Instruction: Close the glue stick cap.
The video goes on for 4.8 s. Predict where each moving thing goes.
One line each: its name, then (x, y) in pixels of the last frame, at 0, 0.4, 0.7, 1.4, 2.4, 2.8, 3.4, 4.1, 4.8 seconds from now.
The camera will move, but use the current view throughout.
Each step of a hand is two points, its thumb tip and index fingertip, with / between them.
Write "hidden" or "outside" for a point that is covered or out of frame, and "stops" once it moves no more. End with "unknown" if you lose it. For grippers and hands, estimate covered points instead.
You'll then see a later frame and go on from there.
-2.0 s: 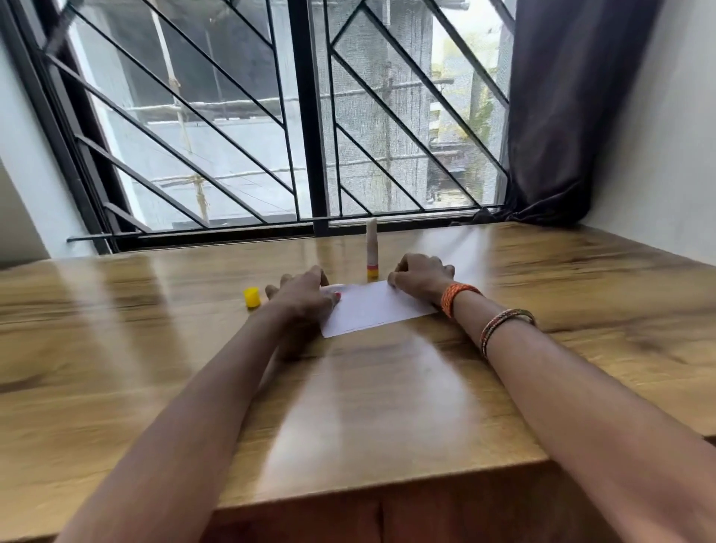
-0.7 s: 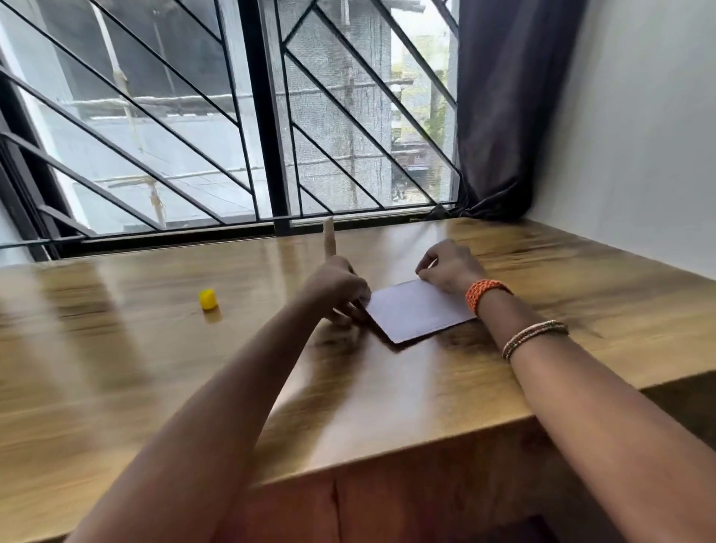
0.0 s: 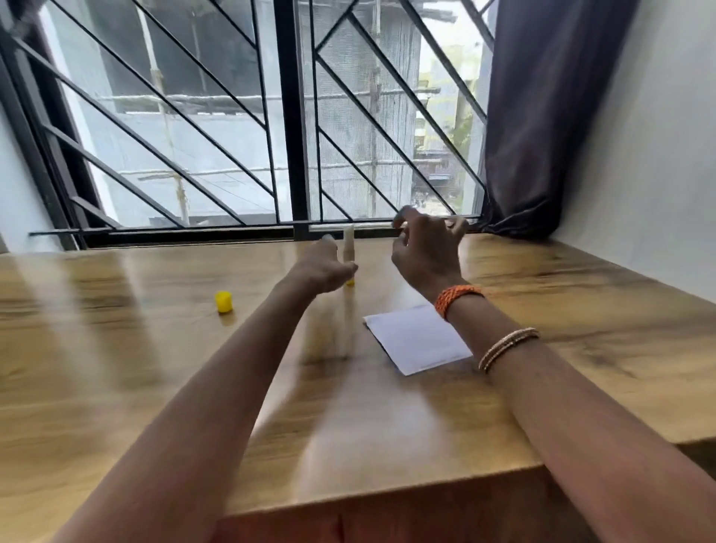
glue stick: (349, 254) (349, 254) (346, 231) (329, 228) (327, 223) (328, 224) (329, 214) (334, 206) (330, 228)
left hand: (358, 264)/(342, 265) (353, 267)/(345, 254) (353, 223)/(354, 234) (335, 219)/(343, 222) (333, 222)/(341, 222) (329, 214)/(337, 228) (336, 205)/(350, 214) (343, 206)/(347, 213) (347, 212)/(349, 221)
right hand: (410, 239)/(398, 225) (376, 275)/(395, 252) (353, 253)/(366, 236) (347, 237)/(337, 218) (343, 232)/(355, 218) (338, 227)/(355, 230) (338, 215)/(356, 225) (347, 218)/(354, 225) (345, 230)/(355, 235)

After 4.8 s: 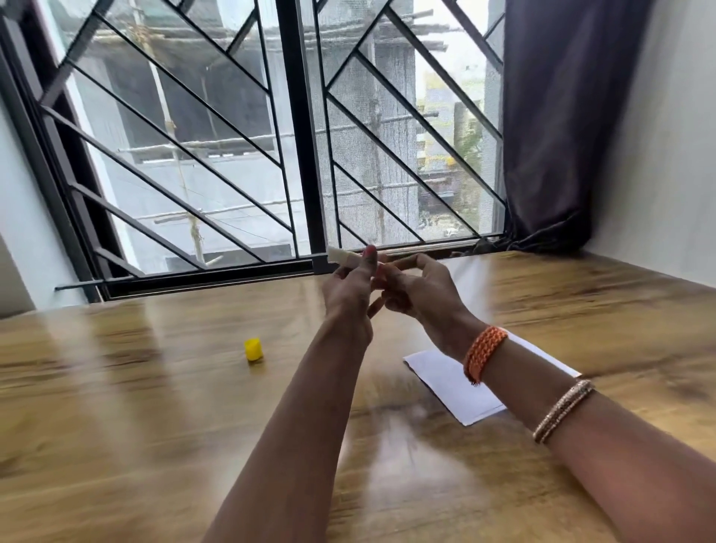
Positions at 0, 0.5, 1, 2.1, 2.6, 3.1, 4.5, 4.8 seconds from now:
glue stick: (362, 263) (363, 257) (367, 255) (364, 262) (363, 277) (359, 280) (353, 272) (353, 268)
left hand: (378, 245)/(380, 254) (370, 237)/(381, 253) (375, 239)/(384, 258) (369, 252)/(381, 271) (367, 271)/(376, 287) (364, 274)/(373, 284) (364, 258)/(377, 278) (361, 265)/(374, 272)
right hand: (378, 264)/(388, 268) (369, 265)/(391, 265) (375, 261)/(395, 261) (366, 269)/(382, 257) (389, 289)/(365, 271) (383, 290)/(361, 272) (363, 282)/(373, 278) (372, 266)/(380, 268)

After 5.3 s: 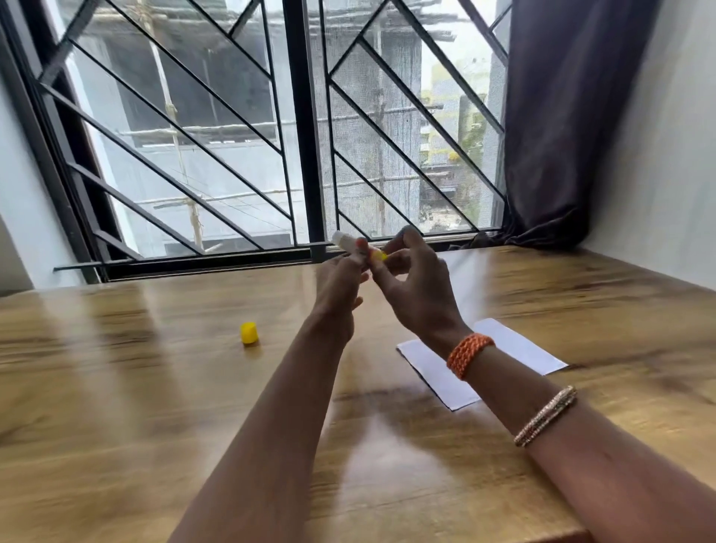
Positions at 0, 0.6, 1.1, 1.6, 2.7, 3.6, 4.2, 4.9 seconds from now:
glue stick: (360, 247) (373, 245) (374, 241) (367, 244) (245, 316) (313, 318) (302, 322) (290, 323)
yellow glue stick cap: (248, 333) (248, 333) (248, 333) (248, 333) (271, 324) (342, 307) (329, 299) (315, 309)
left hand: (368, 237)/(381, 253) (378, 243)/(391, 250) (383, 235)/(394, 247) (372, 228)/(384, 247) (256, 313)/(243, 310) (306, 328)/(301, 321) (309, 325)/(310, 312) (302, 323)/(303, 306)
right hand: (367, 254)/(384, 256) (382, 248)/(392, 255) (391, 249)/(383, 238) (406, 251)/(379, 228) (261, 327)/(267, 283) (331, 318)/(335, 303) (332, 298)/(331, 269) (318, 310)/(320, 304)

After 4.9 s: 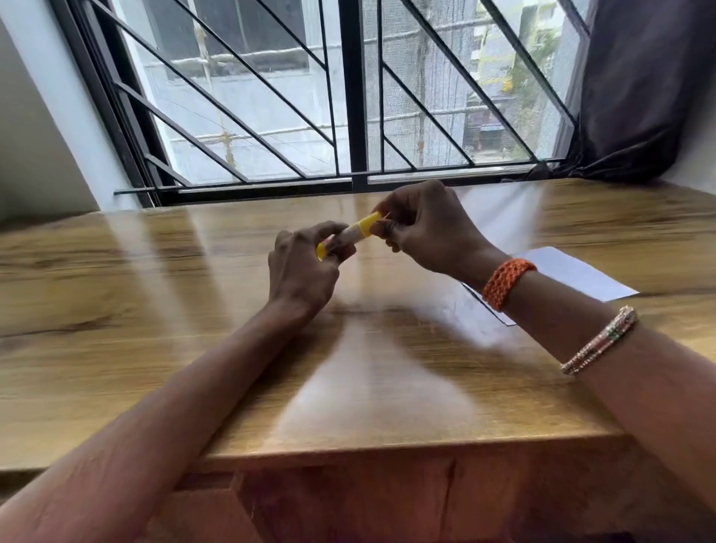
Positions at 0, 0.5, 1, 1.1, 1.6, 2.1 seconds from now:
white glued paper sheets: (546, 284) (546, 284) (546, 284) (539, 286) (491, 241) (432, 212)
glue stick: (343, 238) (359, 240) (391, 232) (392, 229) (374, 221) (363, 202)
yellow glue stick cap: (370, 223) (386, 234) (421, 215) (421, 209) (387, 196) (364, 180)
left hand: (355, 238)/(356, 223) (358, 246)/(361, 225) (395, 232)/(392, 221) (398, 228)/(395, 220) (373, 214)/(370, 223) (373, 208)/(367, 211)
right hand: (371, 225)/(373, 220) (383, 220)/(394, 249) (517, 259)/(506, 250) (520, 264)/(511, 253) (519, 224)/(515, 232) (460, 201)/(463, 186)

